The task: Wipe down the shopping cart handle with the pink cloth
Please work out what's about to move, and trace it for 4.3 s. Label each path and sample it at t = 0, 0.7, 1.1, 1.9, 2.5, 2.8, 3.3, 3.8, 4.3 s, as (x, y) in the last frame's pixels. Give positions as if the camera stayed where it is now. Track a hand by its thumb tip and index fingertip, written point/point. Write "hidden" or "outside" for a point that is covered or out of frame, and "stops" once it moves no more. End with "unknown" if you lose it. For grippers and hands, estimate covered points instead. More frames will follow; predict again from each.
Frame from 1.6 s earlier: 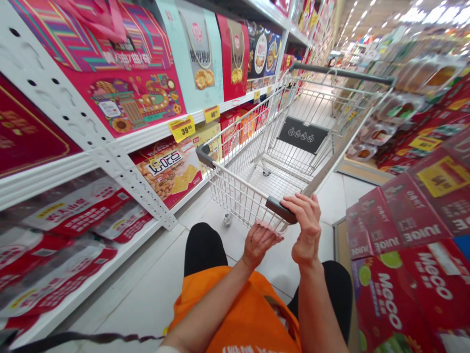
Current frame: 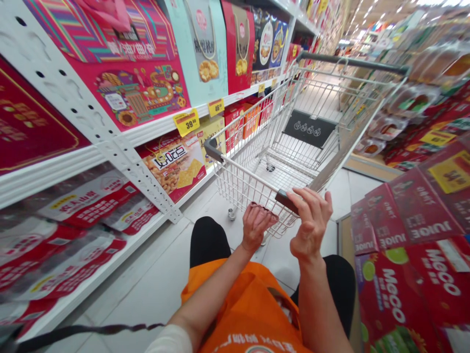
metal wire shopping cart: (291, 150) (288, 149) (288, 148) (292, 150) (295, 151) (295, 150) (297, 151) (301, 153) (302, 153)
pink cloth: (264, 212) (264, 195) (261, 180) (263, 186) (255, 175) (253, 185) (246, 182) (262, 199) (268, 201)
left hand: (266, 223)/(268, 217) (266, 209)/(271, 201) (259, 200)/(264, 188) (260, 200)/(270, 191) (255, 190)/(261, 179) (250, 196)/(258, 185) (245, 192)/(250, 182) (261, 208)/(269, 200) (268, 209)/(276, 204)
right hand: (309, 228)/(286, 194) (307, 230)/(284, 197) (303, 227)/(284, 195) (319, 220)/(295, 200) (290, 206)/(286, 191) (290, 205)/(287, 191) (305, 212)/(297, 194) (318, 221)/(302, 192) (326, 228)/(304, 193)

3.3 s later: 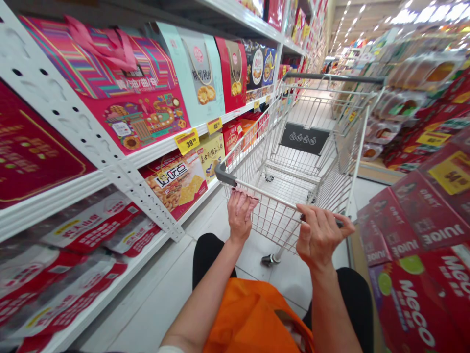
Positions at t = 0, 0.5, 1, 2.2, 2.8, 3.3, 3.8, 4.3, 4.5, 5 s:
pink cloth: (246, 197) (264, 213) (270, 215) (281, 237) (275, 233) (260, 225) (255, 224) (247, 217) (245, 216) (238, 212)
left hand: (246, 207)/(250, 197) (264, 222)/(271, 214) (271, 223)/(278, 217) (286, 245)/(290, 241) (276, 241)/(282, 236) (266, 236)/(270, 229) (256, 229)/(262, 227) (247, 223)/(253, 218) (243, 224)/(248, 217) (238, 223)/(242, 215)
right hand: (306, 225)/(297, 207) (319, 234)/(301, 205) (328, 242)/(304, 206) (325, 247)/(302, 212) (316, 253)/(298, 219) (272, 239)/(264, 220) (277, 225)/(284, 219) (282, 222)/(289, 220) (283, 221)/(292, 218) (290, 220)/(295, 222)

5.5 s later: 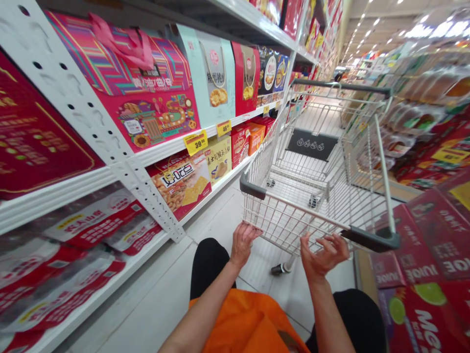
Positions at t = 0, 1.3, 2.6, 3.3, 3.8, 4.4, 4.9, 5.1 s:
metal wire shopping cart: (312, 176) (309, 178) (327, 173) (338, 178) (339, 180) (341, 180) (341, 175) (341, 174)
pink cloth: (251, 228) hidden (269, 183) (314, 219) (319, 216) (316, 185) (329, 194) (317, 174)
right hand: (312, 236)/(318, 240) (294, 206)/(298, 213) (333, 236)/(322, 223) (357, 224)/(346, 222) (381, 257)/(344, 248) (407, 258)/(361, 252) (416, 255)/(374, 252) (425, 251)/(384, 251)

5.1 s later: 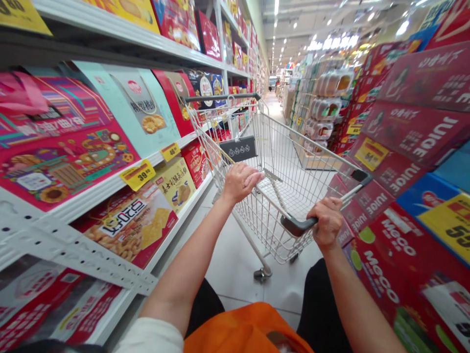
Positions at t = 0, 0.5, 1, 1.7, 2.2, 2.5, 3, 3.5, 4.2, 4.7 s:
metal wire shopping cart: (266, 174) (266, 178) (267, 177) (260, 176) (255, 175) (257, 179) (254, 176) (252, 181) (248, 182) (246, 184)
pink cloth: (253, 177) (267, 187) (287, 192) (267, 184) (280, 182) (238, 171) (278, 179) (239, 172) (219, 173) (199, 174)
left hand: (262, 175)/(259, 176) (274, 182)/(270, 183) (295, 194)/(286, 186) (271, 181)/(270, 178) (288, 191)/(286, 179) (247, 174)/(244, 166) (287, 186)/(282, 178) (250, 176)/(248, 167) (225, 177)/(227, 167) (207, 181)/(203, 168)
right hand: (326, 215)/(312, 224) (305, 215)/(312, 236) (343, 211)/(351, 231) (347, 202)/(352, 219) (342, 197)/(353, 213) (343, 197)/(353, 212) (327, 194)/(330, 203) (336, 188)/(338, 197) (267, 186)/(271, 183) (271, 186)/(277, 183)

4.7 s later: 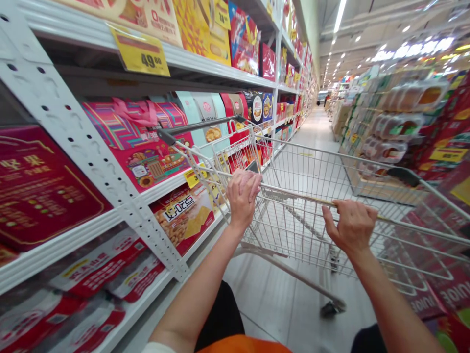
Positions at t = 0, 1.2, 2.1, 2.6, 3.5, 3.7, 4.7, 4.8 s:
metal wire shopping cart: (294, 199) (296, 201) (301, 205) (294, 203) (288, 204) (288, 204) (293, 209) (292, 208)
pink cloth: (251, 181) (233, 181) (257, 197) (239, 192) (244, 207) (237, 186) (261, 212) (256, 196)
left hand: (257, 190)/(255, 177) (240, 184)/(227, 176) (256, 205)/(257, 198) (241, 206)/(243, 200) (244, 216)/(249, 208) (238, 200)/(239, 189) (260, 220)/(266, 211) (261, 211)/(264, 200)
right hand: (325, 208)/(331, 206) (310, 213)/(321, 209) (313, 220)/(321, 212) (314, 221)/(323, 212) (299, 216)/(301, 203) (299, 217)/(302, 204) (315, 224)/(305, 199) (315, 225)/(305, 200)

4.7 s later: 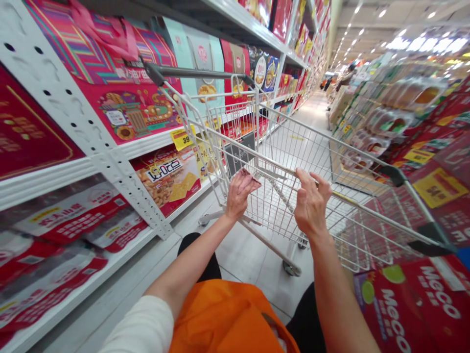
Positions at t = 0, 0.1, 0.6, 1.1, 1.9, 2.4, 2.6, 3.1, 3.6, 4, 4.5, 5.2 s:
metal wire shopping cart: (283, 176) (282, 175) (282, 176) (279, 176) (286, 171) (290, 176) (290, 173) (299, 175) (302, 175) (303, 178) (298, 174) (308, 174)
pink cloth: (250, 179) (247, 162) (260, 179) (274, 157) (284, 167) (287, 201) (293, 176) (301, 186) (320, 181) (316, 212) (344, 212) (358, 226)
left hand: (247, 187)/(255, 179) (250, 178)/(255, 167) (259, 191)/(267, 184) (272, 175)/(280, 162) (285, 184)/(294, 173) (281, 209)/(295, 204) (290, 193)/(302, 184) (296, 199)/(309, 192) (317, 200)/(333, 190) (310, 221)/(324, 215) (331, 223)/(353, 219) (347, 236)/(372, 236)
right hand: (300, 191)/(296, 168) (301, 192)/(296, 169) (301, 196)/(297, 171) (302, 196)/(297, 171) (305, 195)/(302, 171) (332, 198)/(325, 172) (352, 199)/(347, 172) (360, 202)/(352, 176) (375, 210)/(358, 182) (393, 219)/(368, 186) (424, 222)/(387, 199) outside/(414, 204)

